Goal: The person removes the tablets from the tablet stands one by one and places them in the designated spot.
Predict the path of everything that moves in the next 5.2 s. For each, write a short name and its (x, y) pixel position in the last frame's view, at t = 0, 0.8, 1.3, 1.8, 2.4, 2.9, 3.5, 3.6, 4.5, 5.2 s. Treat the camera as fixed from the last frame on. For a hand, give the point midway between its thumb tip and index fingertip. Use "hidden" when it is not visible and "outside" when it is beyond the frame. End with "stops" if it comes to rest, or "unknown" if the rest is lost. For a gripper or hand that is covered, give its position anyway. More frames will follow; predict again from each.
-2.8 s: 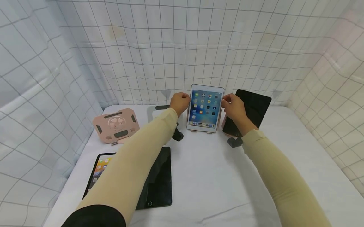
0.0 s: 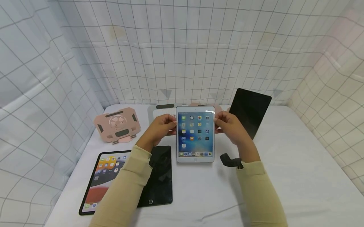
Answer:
white tablet with lit screen: (195, 134) (193, 144) (192, 157) (191, 164) (192, 169) (192, 171) (192, 171) stops
left hand: (171, 122) (167, 131) (166, 144) (165, 150) (166, 155) (167, 157) (166, 158) (166, 158) (167, 159) (175, 153)
right hand: (208, 119) (206, 128) (203, 138) (201, 145) (201, 152) (200, 154) (200, 154) (200, 154) (200, 154) (207, 148)

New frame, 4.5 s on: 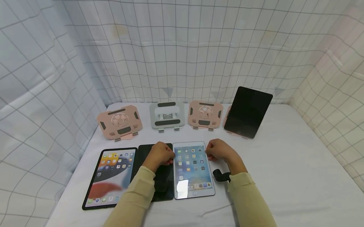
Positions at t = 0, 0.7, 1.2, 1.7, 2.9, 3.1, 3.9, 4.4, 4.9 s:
left hand: (168, 156) (176, 150) (199, 138) (215, 123) (228, 99) (228, 99) (228, 101) (230, 102) (232, 106)
right hand: (201, 152) (208, 146) (229, 137) (248, 128) (261, 109) (261, 108) (262, 109) (263, 110) (267, 111)

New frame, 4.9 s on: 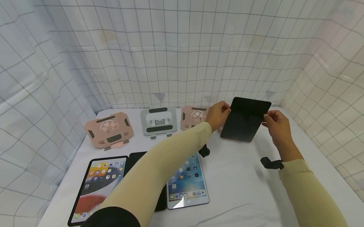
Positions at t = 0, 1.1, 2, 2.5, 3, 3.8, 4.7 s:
black tablet with dark screen: (245, 119) (239, 132) (233, 146) (227, 159) (225, 166) (222, 169) (222, 171)
left hand: (224, 110) (215, 120) (208, 134) (202, 147) (199, 153) (196, 157) (194, 159)
right hand: (258, 114) (253, 126) (249, 137) (239, 145) (233, 150) (228, 153) (227, 154)

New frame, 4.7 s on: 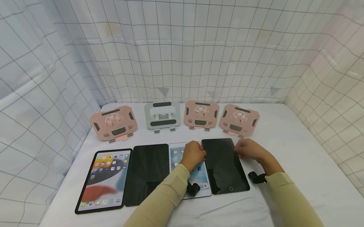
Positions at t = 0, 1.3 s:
left hand: (197, 153) (175, 152)

